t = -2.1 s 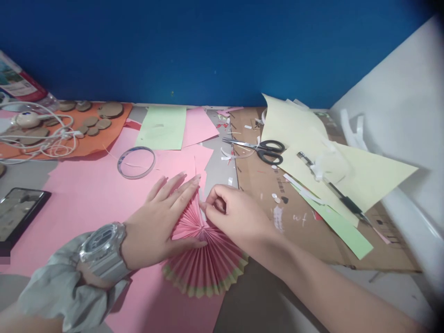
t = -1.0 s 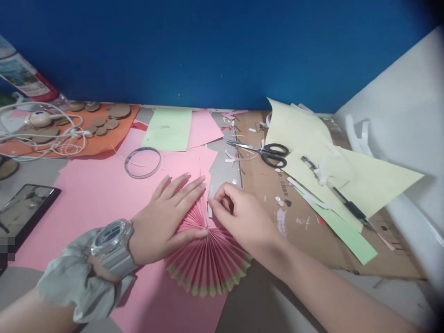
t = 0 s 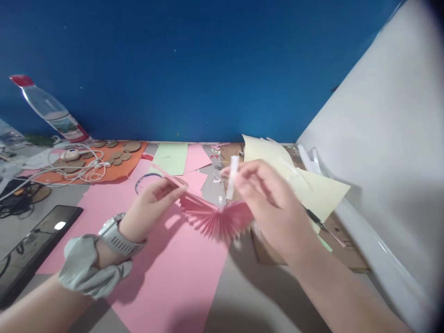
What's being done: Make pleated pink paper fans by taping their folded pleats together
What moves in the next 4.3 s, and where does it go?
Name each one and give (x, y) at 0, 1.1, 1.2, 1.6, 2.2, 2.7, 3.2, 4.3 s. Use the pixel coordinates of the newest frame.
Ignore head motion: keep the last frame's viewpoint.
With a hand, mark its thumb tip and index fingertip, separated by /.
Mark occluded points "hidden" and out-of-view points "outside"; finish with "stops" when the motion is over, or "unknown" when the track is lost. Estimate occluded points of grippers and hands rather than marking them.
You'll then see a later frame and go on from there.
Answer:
pleated pink paper fan with green edge: (219, 215) (217, 171) (214, 179) (210, 186) (212, 179) (200, 175) (207, 181) (205, 179)
short strip of white double-sided tape: (232, 177) (213, 207) (207, 212) (207, 212) (227, 198) (212, 202) stops
left hand: (186, 188)/(186, 191) (206, 223)/(201, 216) (209, 228)/(206, 223) (199, 214)/(197, 233) (196, 219)/(191, 241) (192, 213)/(190, 236) (197, 217)/(197, 239) (195, 216)/(191, 245)
right hand: (238, 180)/(237, 188) (217, 208)/(218, 215) (212, 214)/(214, 221) (211, 211)/(215, 218) (228, 201)/(231, 208) (215, 204)/(217, 210) (211, 204)/(213, 211) (209, 203)/(210, 210)

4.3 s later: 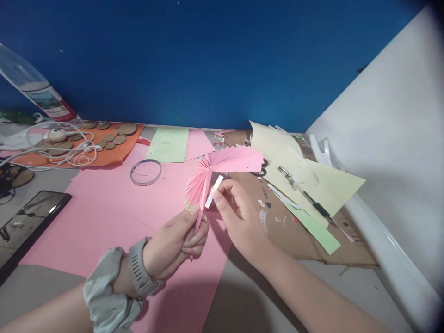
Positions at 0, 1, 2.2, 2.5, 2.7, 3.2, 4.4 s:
pleated pink paper fan with green edge: (209, 166) (213, 169) stops
left hand: (197, 206)/(194, 239) (199, 212)/(200, 231) (199, 211)/(204, 235) (199, 210)/(193, 243) stops

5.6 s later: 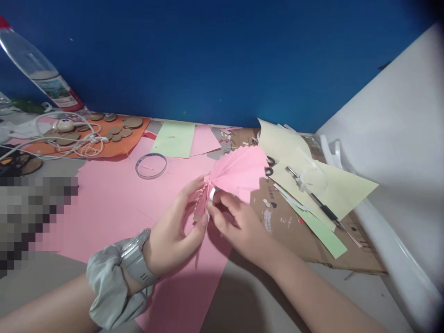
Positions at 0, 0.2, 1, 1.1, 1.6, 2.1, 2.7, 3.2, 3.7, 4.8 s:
pleated pink paper fan with green edge: (222, 172) (216, 176) (210, 175) (210, 176) (214, 175) (211, 172) (209, 169) (210, 172) (211, 172) (205, 160)
short strip of white double-sided tape: (211, 197) (208, 202) (206, 198) (206, 199) (205, 209) (209, 210) (206, 204) (207, 204) (208, 201) (213, 202)
left hand: (205, 217)/(206, 185) (199, 210)/(199, 207) (201, 213)/(202, 220) (201, 213)/(201, 220) (200, 215)/(202, 222) (200, 210)/(202, 219) (200, 210)/(201, 218) (201, 211)/(203, 219) (201, 211)/(203, 219) (201, 207)/(196, 205)
right hand: (211, 207)/(216, 215) (210, 208)/(215, 217) (210, 206)/(210, 193) (210, 207)/(210, 195) (215, 214)/(206, 214) (217, 215)/(211, 214) (211, 214)/(210, 201) (212, 210)/(212, 209) (213, 209)/(212, 210) (214, 207)/(216, 210)

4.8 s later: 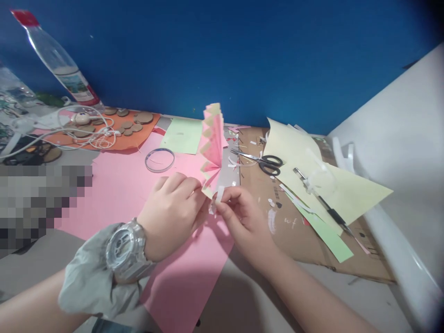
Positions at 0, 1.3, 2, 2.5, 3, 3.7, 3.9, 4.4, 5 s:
pleated pink paper fan with green edge: (212, 155) (242, 166) (240, 166) stops
short strip of white double-sided tape: (219, 196) (234, 184) stops
left hand: (206, 200)/(201, 199) (226, 204)/(228, 201) (224, 207)/(228, 200) (223, 205)/(228, 201) (225, 201)/(227, 202) (227, 203)/(228, 202) (228, 198)/(227, 202) stops
right hand: (220, 201)/(221, 204) (237, 186)/(237, 189) (235, 189)/(236, 192) (234, 191)/(237, 195) (234, 191)/(237, 195) (233, 191)/(237, 194) (233, 190)/(236, 193) stops

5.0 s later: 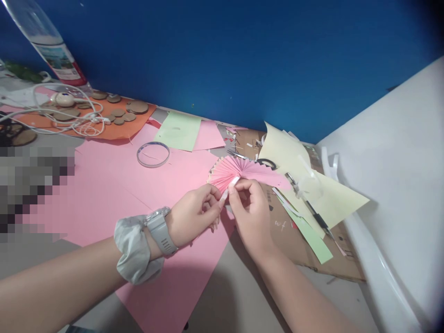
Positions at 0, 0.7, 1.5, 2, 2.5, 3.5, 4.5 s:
pleated pink paper fan with green edge: (238, 170) (237, 166) (242, 160) (242, 165) stops
right hand: (232, 189)/(234, 193) (229, 192)/(235, 194) (231, 193)/(237, 189) (232, 187)/(234, 189) (233, 185)/(237, 187) (232, 185)/(235, 185) (243, 178)/(244, 180)

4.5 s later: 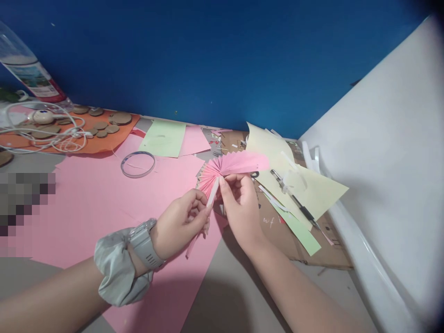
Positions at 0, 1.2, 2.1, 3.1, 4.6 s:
pleated pink paper fan with green edge: (220, 169) (219, 171) (212, 180) (212, 162) (211, 164)
short strip of white double-sided tape: (214, 190) (210, 198) hidden (206, 182) (204, 182)
left hand: (211, 206)/(208, 208) (207, 204)/(205, 214) (195, 204)/(190, 212) (203, 209)/(202, 212) (197, 204)/(198, 208)
right hand: (224, 181)/(226, 182) (216, 190)/(215, 198) (202, 206)/(196, 208) (209, 198)/(208, 199) (212, 207)/(201, 199)

